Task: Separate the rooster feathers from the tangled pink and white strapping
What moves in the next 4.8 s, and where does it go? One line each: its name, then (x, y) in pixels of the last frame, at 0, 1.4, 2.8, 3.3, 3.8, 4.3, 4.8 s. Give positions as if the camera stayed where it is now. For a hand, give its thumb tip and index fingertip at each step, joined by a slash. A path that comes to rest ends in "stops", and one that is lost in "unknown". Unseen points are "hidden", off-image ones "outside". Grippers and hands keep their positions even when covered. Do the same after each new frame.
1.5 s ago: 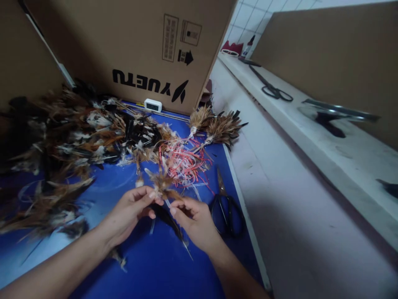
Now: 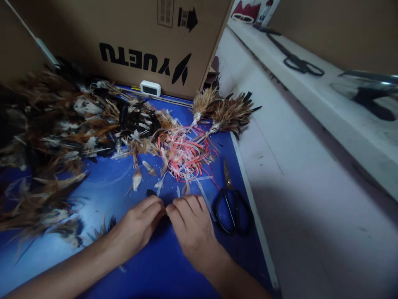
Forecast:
small bunch of brown feathers: hidden (169, 200) (148, 183) (148, 183) (150, 176) (152, 177) (153, 179)
tangle of pink and white strapping: (187, 153) (187, 153) (187, 153) (188, 152) (187, 154) (189, 163) (192, 168)
translucent white strapping strip: (204, 195) (211, 200) (187, 217) stops
left hand: (161, 213)/(168, 218) (160, 203)/(159, 205) (146, 194)/(143, 194) (146, 196)/(141, 195) (147, 190)/(147, 198) (148, 191)/(147, 200) (151, 195)/(149, 204)
right hand: (173, 213)/(167, 210) (206, 187)/(204, 190) (195, 178)/(195, 180) (213, 175)/(209, 174) (195, 183)/(190, 181) (213, 188)/(203, 178) (218, 189)/(212, 181)

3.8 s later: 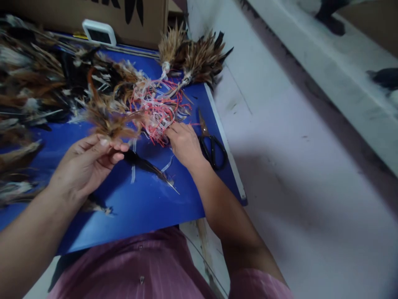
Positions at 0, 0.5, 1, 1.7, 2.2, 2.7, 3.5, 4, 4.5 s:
small bunch of brown feathers: (111, 123) (112, 123) (112, 123) (91, 118) (79, 112) (74, 107) stops
tangle of pink and white strapping: (159, 110) (159, 116) (163, 120) (153, 127) (154, 126) (153, 112) (154, 106) (157, 109) (154, 109)
left hand: (113, 142)/(112, 146) (114, 142)/(113, 147) (117, 144)/(115, 149) (95, 140)/(97, 143) (88, 136)/(91, 138) (79, 129)/(82, 133) (78, 128)/(83, 133) stops
right hand: (169, 134)/(165, 135) (182, 127)/(172, 120) (186, 124)/(179, 117) (168, 131)/(162, 132) (163, 121)/(161, 126) (148, 141)/(143, 136) (160, 76)/(153, 67) (144, 106)/(146, 106) (150, 95)/(148, 99)

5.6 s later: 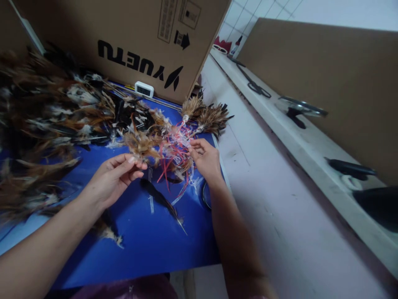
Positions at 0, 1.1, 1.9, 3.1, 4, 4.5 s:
right hand: (191, 149)/(189, 145) (185, 153)/(178, 152) (232, 167)/(223, 159) (187, 154)/(183, 155) (177, 151)/(176, 150) (178, 145)/(179, 143)

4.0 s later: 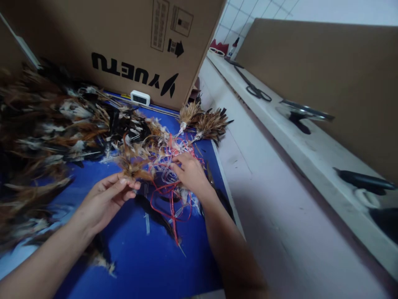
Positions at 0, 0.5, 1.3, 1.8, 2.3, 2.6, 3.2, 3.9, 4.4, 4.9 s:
thin pink strapping strand: hidden hidden hidden hidden (191, 157) (193, 151) (208, 143) (235, 169) (195, 178) hidden
right hand: (173, 164)/(172, 162) (175, 158)/(176, 154) (181, 134)/(181, 134) (191, 133)/(182, 130) (194, 154)/(193, 153) (196, 149)/(196, 150) (225, 123)/(229, 126) (274, 136)/(280, 138) (203, 180)/(201, 180) (198, 179)/(196, 181)

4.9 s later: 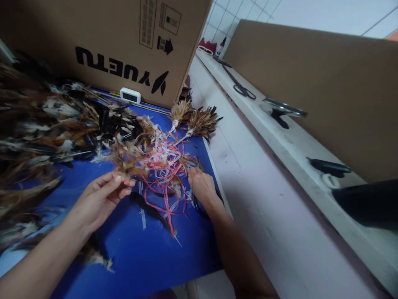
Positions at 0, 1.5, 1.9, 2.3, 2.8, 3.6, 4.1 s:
right hand: (191, 174)/(189, 176) (192, 180)/(189, 171) (168, 198)/(171, 193) (184, 191)/(178, 187) (170, 202)/(172, 206) (173, 181)/(172, 182) (188, 177)/(186, 178)

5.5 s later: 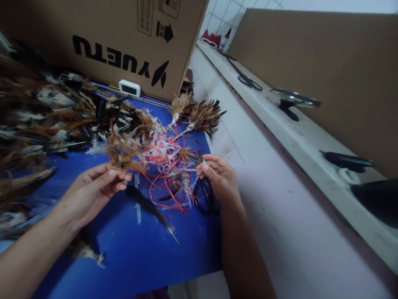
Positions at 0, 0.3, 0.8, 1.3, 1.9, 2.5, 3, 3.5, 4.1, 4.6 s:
small bunch of brown feathers: (123, 157) (129, 164) (138, 171) (140, 174) (143, 178) (143, 193) (151, 184) (154, 183) stops
pale pinkish-white strapping strip: (190, 170) (179, 171) (147, 190) (141, 189) (139, 191) (146, 200) (138, 190) (138, 186) (141, 189) (142, 188)
left hand: (123, 175)/(118, 173) (128, 178)/(127, 177) (136, 183)/(135, 189) (138, 185)/(137, 191) (139, 184)/(134, 194) (140, 196)/(139, 206) (136, 189)/(135, 198) (135, 189)/(137, 192) (137, 195)/(142, 195) (140, 190)/(136, 187)
right hand: (202, 165)/(203, 158) (188, 174)/(191, 165) (150, 191)/(153, 185) (149, 194)/(145, 195) (148, 196)/(140, 197) (142, 195)/(139, 195) (139, 189)/(145, 185) (137, 197)/(142, 192) (141, 193)/(146, 197) (143, 192)/(144, 197)

